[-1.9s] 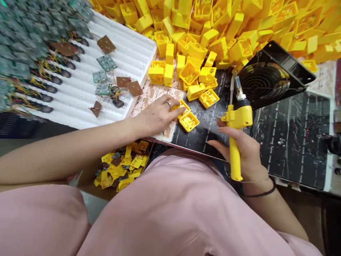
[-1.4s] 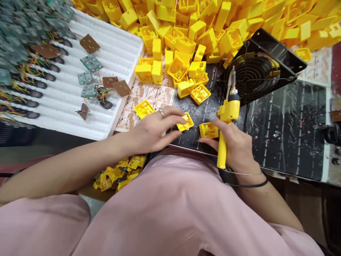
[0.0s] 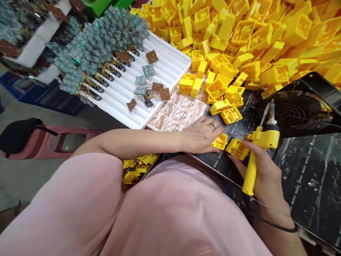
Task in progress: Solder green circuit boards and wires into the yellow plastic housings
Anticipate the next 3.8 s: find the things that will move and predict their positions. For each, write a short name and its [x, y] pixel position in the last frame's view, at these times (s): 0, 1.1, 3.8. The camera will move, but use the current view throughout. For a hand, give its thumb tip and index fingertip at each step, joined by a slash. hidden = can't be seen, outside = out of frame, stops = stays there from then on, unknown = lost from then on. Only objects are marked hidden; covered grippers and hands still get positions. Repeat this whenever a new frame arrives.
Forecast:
yellow soldering gun: [258, 148] [267, 152] [255, 172]
green circuit board with wires: [140, 90] hidden [172, 108]
left hand: [218, 152]/[220, 131] [193, 113]/[188, 100] [196, 129]/[190, 132]
right hand: [231, 155]/[241, 141] [243, 152]/[245, 144] [240, 170]/[245, 172]

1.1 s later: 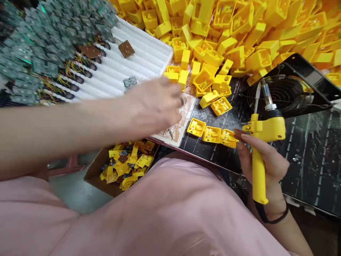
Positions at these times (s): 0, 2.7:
yellow soldering gun: [259, 139] [250, 160]
left hand: [182, 109]/[175, 95] [188, 125]/[183, 128]
right hand: [236, 141]/[238, 134] [236, 160]/[241, 161]

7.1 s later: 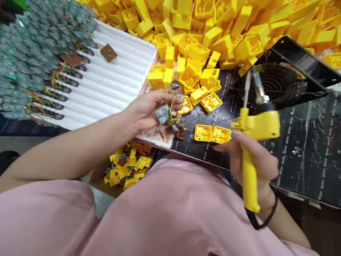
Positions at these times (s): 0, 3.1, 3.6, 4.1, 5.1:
yellow soldering gun: [250, 139] [243, 170] [246, 169] [260, 166] [248, 176]
right hand: [224, 146]/[235, 132] [228, 166]/[240, 175] [234, 168]/[242, 176] [244, 165]/[261, 158] [234, 178]/[242, 180]

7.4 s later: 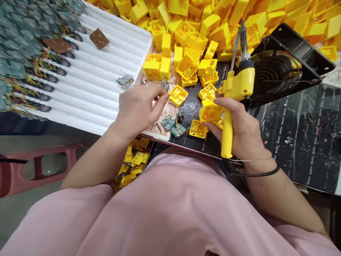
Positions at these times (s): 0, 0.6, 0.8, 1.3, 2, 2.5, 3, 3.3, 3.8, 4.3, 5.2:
yellow soldering gun: [232, 98] [205, 95] [209, 88] [219, 101] [273, 138] [236, 120] [215, 109] [216, 109] [259, 122] [259, 143] [245, 142]
yellow plastic housing: [210, 112] [193, 112] [194, 107] [197, 117] [197, 117] [197, 117] [198, 115] [199, 115] [199, 118] stops
green circuit board with wires: [168, 123] [161, 124] [159, 119] [165, 113] [178, 111] [179, 119] [179, 122] [178, 120] [179, 116] [183, 112] hidden
left hand: [171, 101]/[171, 102] [166, 121]/[166, 124] [164, 116]/[171, 109] [176, 113]/[180, 116] [185, 112]/[186, 116] [190, 120]/[187, 122] [188, 123]/[191, 125] [190, 122]/[189, 124] [184, 117]/[185, 120] [187, 113]/[186, 115] [187, 112]/[185, 113]
right hand: [206, 121]/[210, 102] [202, 119]/[187, 103] [191, 117]/[189, 94] [198, 124]/[199, 109] [284, 134]/[281, 120] [215, 131]/[223, 110] [193, 122]/[197, 109] [194, 121]/[201, 107] [257, 145]/[260, 112] [244, 147]/[267, 129] [238, 145]/[242, 145]

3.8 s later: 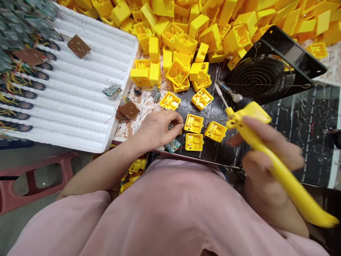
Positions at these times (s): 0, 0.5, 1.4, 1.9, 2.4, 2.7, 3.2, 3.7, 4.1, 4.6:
yellow soldering gun: [255, 134] [256, 153] [242, 149] [245, 150] [249, 151] [247, 148] [248, 152] [236, 152] [256, 150] hidden
left hand: [178, 125]/[180, 127] [181, 120]/[181, 121] [181, 118]/[180, 119] [181, 119]/[180, 119] [180, 119]/[180, 119] [180, 118]/[179, 119] [182, 122]/[180, 124] [179, 125]/[178, 128] stops
right hand: [253, 159]/[255, 122] [241, 155]/[262, 140] [235, 152]/[239, 152] unknown

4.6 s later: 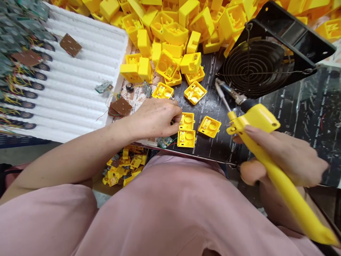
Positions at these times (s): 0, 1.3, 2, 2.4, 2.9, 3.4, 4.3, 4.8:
yellow soldering gun: hidden [232, 119] [216, 79] [210, 88] [274, 131] [248, 143] [226, 140] [251, 135]
yellow plastic housing: [195, 92] [207, 89] [178, 87] stops
yellow plastic housing: hidden hidden [205, 94] [192, 102] [190, 111] stops
left hand: [173, 122]/[171, 126] [209, 100]/[198, 90] [93, 84]/[105, 78] [112, 65]/[110, 67] [174, 103]/[176, 107] [176, 109]/[177, 113] [179, 108]/[174, 112] [181, 108]/[177, 113]

